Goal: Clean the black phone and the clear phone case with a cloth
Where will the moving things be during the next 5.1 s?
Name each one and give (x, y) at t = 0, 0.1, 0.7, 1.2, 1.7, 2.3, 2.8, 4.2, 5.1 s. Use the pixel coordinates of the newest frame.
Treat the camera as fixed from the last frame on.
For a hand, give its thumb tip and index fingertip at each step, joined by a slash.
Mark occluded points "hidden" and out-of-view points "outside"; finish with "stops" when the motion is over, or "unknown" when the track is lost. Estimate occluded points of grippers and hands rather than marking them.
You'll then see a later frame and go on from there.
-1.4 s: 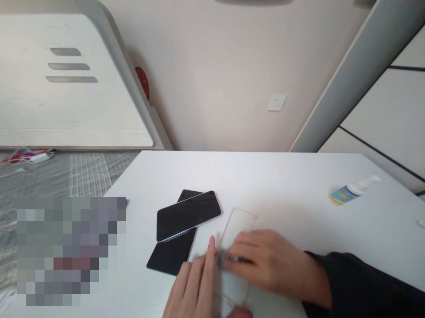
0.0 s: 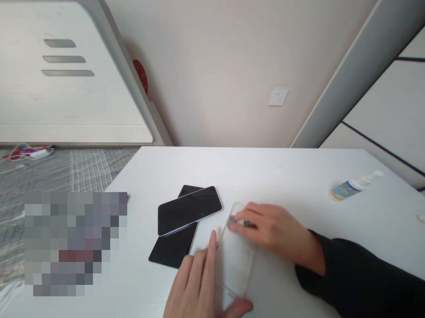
small gray cloth: (238, 223) (241, 215) (252, 223) (232, 260) (241, 216) (238, 233) (232, 262) (234, 231) (241, 214)
right hand: (237, 238)/(232, 235) (239, 233)/(234, 230) (254, 235)/(252, 245) (236, 257)/(240, 257) (238, 238)/(234, 239) (238, 249)/(234, 252) (237, 263)/(240, 263) (239, 243)/(233, 242) (243, 233)/(234, 233)

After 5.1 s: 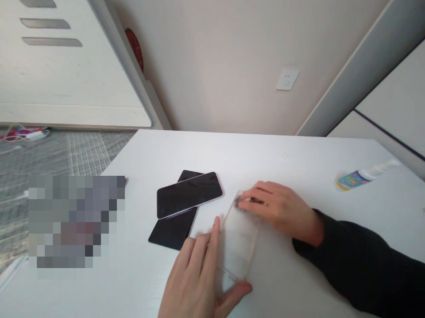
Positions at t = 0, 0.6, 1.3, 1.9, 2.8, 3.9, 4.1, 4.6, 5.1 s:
clear phone case: (240, 234) (245, 239) (255, 246) (248, 238) (245, 243) (246, 243) (244, 241) stops
small gray cloth: (242, 201) (237, 258) (245, 273) (253, 212) (251, 205) (243, 242) (252, 210) (236, 258) (248, 204)
left hand: (247, 281)/(219, 222) (233, 279)/(222, 220) (238, 283)/(227, 222) (251, 286)/(226, 223) (246, 298)/(226, 241) (250, 297)/(227, 239) (251, 297)/(226, 241) (260, 297)/(226, 241) (260, 296)/(226, 239)
right hand: (243, 219)/(234, 218) (252, 251)/(246, 262) (264, 261)/(262, 281) (259, 225)/(250, 230) (252, 227)/(239, 225) (255, 243)/(254, 250) (260, 230)/(248, 233) (249, 257)/(248, 258) (252, 229)/(242, 224)

